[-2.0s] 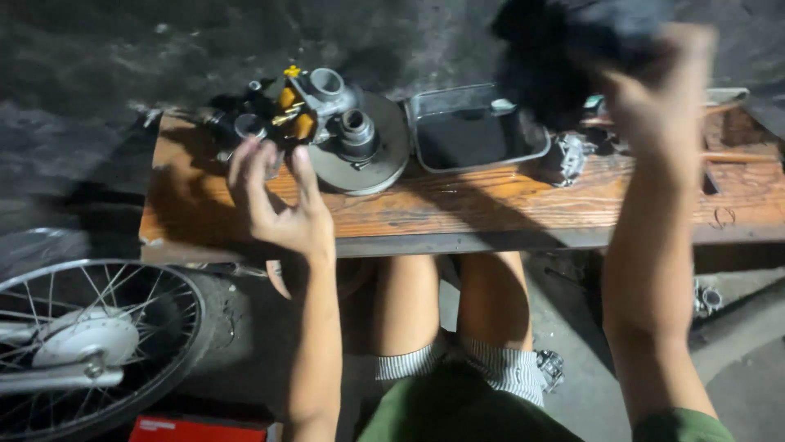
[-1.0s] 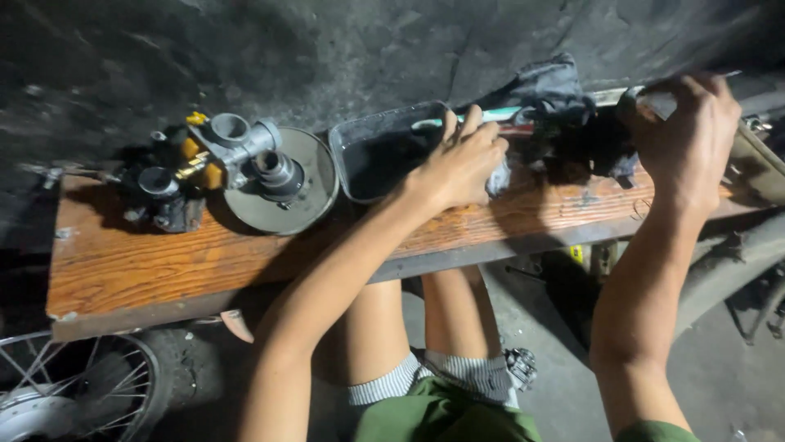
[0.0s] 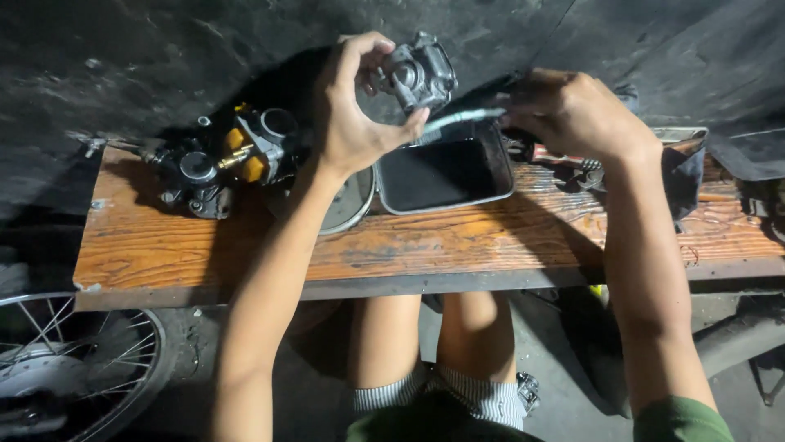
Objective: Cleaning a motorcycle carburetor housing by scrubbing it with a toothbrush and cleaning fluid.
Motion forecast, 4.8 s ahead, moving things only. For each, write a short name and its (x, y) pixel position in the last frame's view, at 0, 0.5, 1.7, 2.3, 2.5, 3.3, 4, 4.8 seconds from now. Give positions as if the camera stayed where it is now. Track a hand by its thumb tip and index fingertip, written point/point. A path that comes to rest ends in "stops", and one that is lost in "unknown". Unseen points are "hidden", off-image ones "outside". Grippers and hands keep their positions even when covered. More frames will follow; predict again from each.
silver carburetor housing: (420, 76) (432, 102) (411, 127) (404, 119) (404, 117) (420, 133) (429, 140) (426, 141)
teal and white toothbrush: (488, 113) (483, 134) (480, 144) (475, 148) (483, 143) (493, 114) (497, 130) (492, 134)
left hand: (426, 110)/(391, 51) (448, 136)/(416, 66) (438, 164)/(396, 87) (433, 153)/(384, 76) (434, 152)/(385, 76) (440, 166)/(410, 98) (450, 179)/(423, 100) (452, 184)/(420, 105)
right hand: (507, 120)/(495, 109) (488, 129)/(489, 118) (487, 141)/(498, 137) (489, 143)/(493, 133) (503, 139)/(511, 128) (520, 123)/(508, 103) (509, 138)/(507, 122) (507, 141)/(504, 129)

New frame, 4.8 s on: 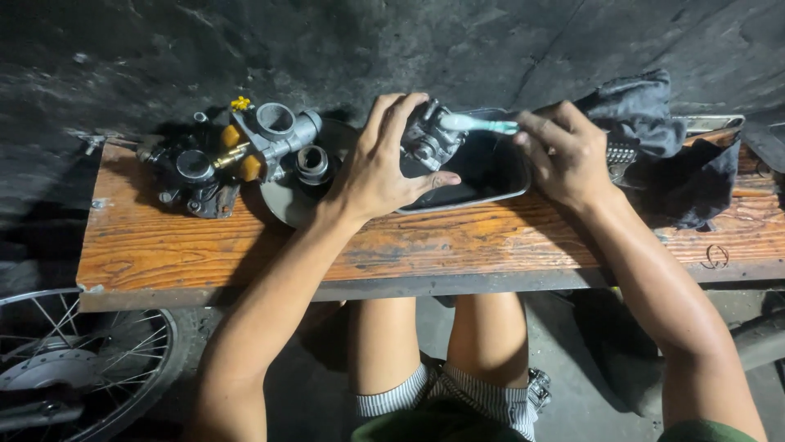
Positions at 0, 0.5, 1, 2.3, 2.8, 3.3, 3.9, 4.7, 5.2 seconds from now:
teal and white toothbrush: (503, 126) (504, 128) (506, 125) (501, 137) (498, 134) (495, 135) (496, 136) (494, 141) (493, 142)
left hand: (459, 182)/(424, 96) (453, 178)/(425, 100) (446, 172)/(423, 95) (449, 175)/(421, 99) (449, 174)/(422, 102) (454, 177)/(428, 106) (453, 174)/(425, 102) (456, 168)/(423, 103) (449, 170)/(425, 108)
right hand: (519, 134)/(516, 120) (522, 134)/(520, 118) (527, 133)/(527, 117) (526, 142)/(523, 124) (521, 143)/(515, 123) (517, 144)/(514, 126) (520, 143)/(512, 125) (514, 148)/(508, 128) (512, 148)/(505, 128)

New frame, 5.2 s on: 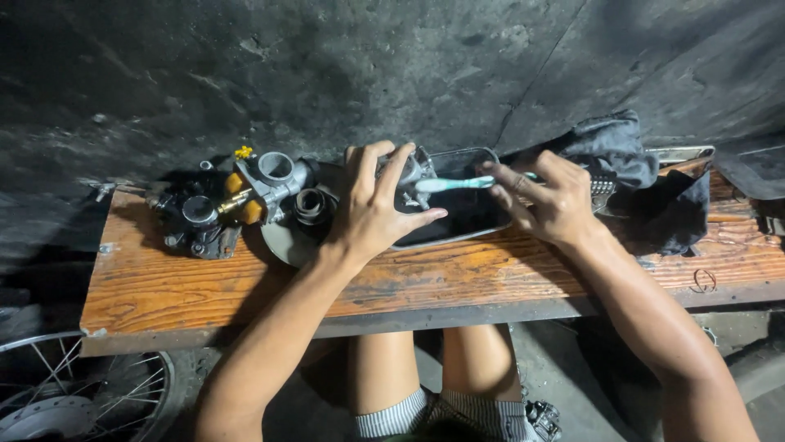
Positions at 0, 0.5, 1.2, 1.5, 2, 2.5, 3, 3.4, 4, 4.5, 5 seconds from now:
teal and white toothbrush: (478, 182) (475, 181) (487, 175) (482, 178) (488, 172) (478, 182) (479, 180) (490, 163) (481, 170) (476, 174) (484, 171)
left hand: (439, 208)/(413, 153) (438, 207)/(414, 148) (438, 204)/(414, 149) (436, 204)/(415, 149) (436, 205)/(414, 148) (433, 203)/(414, 147) (435, 203)/(412, 140) (433, 201)/(411, 138) (431, 206)/(407, 134) (433, 207)/(405, 143) (431, 205)/(401, 144)
right hand: (496, 187)/(488, 169) (496, 186)/(490, 169) (508, 182)/(504, 165) (502, 185)/(498, 168) (506, 179)/(500, 161) (498, 187)/(491, 170) (498, 185)/(492, 170) (512, 173)/(508, 155) (506, 179)/(499, 158) (497, 183)/(490, 165) (505, 179)/(500, 162)

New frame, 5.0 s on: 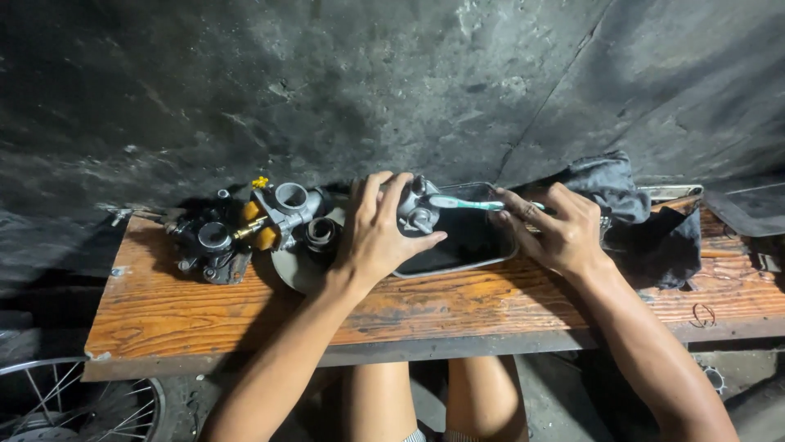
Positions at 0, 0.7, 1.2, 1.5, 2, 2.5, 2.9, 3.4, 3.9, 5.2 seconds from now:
teal and white toothbrush: (488, 205) (477, 212) (487, 210) (492, 210) (490, 214) (496, 210) (504, 200) (494, 208) (498, 205) (501, 207)
left hand: (437, 237)/(410, 178) (440, 236)/(415, 181) (436, 236)/(419, 181) (422, 232)/(422, 181) (416, 226)/(426, 181) (419, 222)/(431, 181) (419, 217)/(433, 179) (416, 217)/(435, 179) (416, 216)/(439, 182) (415, 206)/(443, 182)
right hand: (508, 213)/(503, 197) (499, 218)/(495, 205) (508, 216)/(503, 201) (515, 214)/(514, 200) (512, 220)/(509, 205) (517, 217)/(514, 201) (525, 208)/(522, 193) (516, 217)/(511, 201) (520, 217)/(517, 202) (525, 216)/(522, 203)

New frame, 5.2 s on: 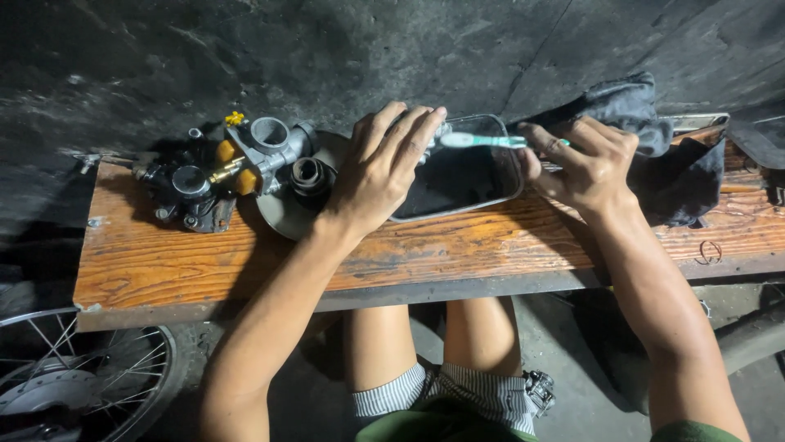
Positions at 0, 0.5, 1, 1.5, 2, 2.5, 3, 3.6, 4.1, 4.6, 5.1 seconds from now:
silver carburetor housing: (427, 139) (428, 140) (428, 142) (428, 145) (427, 143) (423, 154) (422, 155) (417, 147) (424, 151) (432, 161) (418, 148)
teal and white toothbrush: (505, 141) (506, 140) (509, 127) (511, 130) (499, 150) (502, 148) (496, 153) (496, 164) (501, 144) (499, 143) (506, 148)
left hand: (409, 142)/(440, 111) (409, 147)/(439, 115) (408, 150)/(436, 115) (409, 154)/(435, 117) (412, 161)/(435, 116) (429, 178)/(432, 112) (439, 182)/(421, 121) (434, 184)/(410, 109) (434, 177)/(415, 99) (438, 182)/(440, 130) (440, 170)/(425, 110)
right hand: (531, 150)/(529, 136) (527, 151)/(527, 134) (530, 138)/(530, 123) (531, 143)/(533, 128) (522, 157)/(521, 142) (524, 155)/(523, 137) (518, 162)/(516, 143) (522, 172)/(517, 153) (521, 154)/(518, 134) (521, 155)/(520, 139) (526, 155)/(526, 142)

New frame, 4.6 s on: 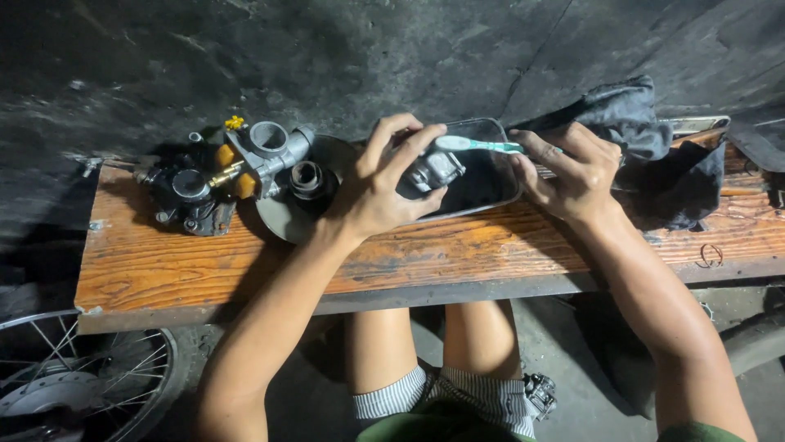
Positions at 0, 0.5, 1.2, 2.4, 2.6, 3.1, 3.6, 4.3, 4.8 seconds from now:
silver carburetor housing: (432, 165) (418, 151) (407, 147) (411, 148) (411, 146) (406, 147) (406, 145) (412, 143) (425, 124)
teal and white toothbrush: (499, 146) (506, 152) (501, 156) (486, 164) (482, 170) (497, 149) (503, 149) (501, 152) (504, 142)
left hand: (438, 185)/(440, 133) (440, 174)/(425, 114) (432, 172)/(408, 105) (450, 186)/(407, 111) (448, 186)/(407, 108) (449, 188)/(403, 110) (447, 184)/(401, 107) (455, 193)/(415, 94) (445, 163)/(419, 86)
right hand: (521, 159)/(520, 142) (526, 159)/(526, 146) (518, 161)/(518, 146) (512, 170)/(509, 156) (510, 173)/(507, 161) (518, 159)/(518, 142) (520, 154)/(520, 138) (515, 159)/(515, 141) (520, 151)/(520, 136)

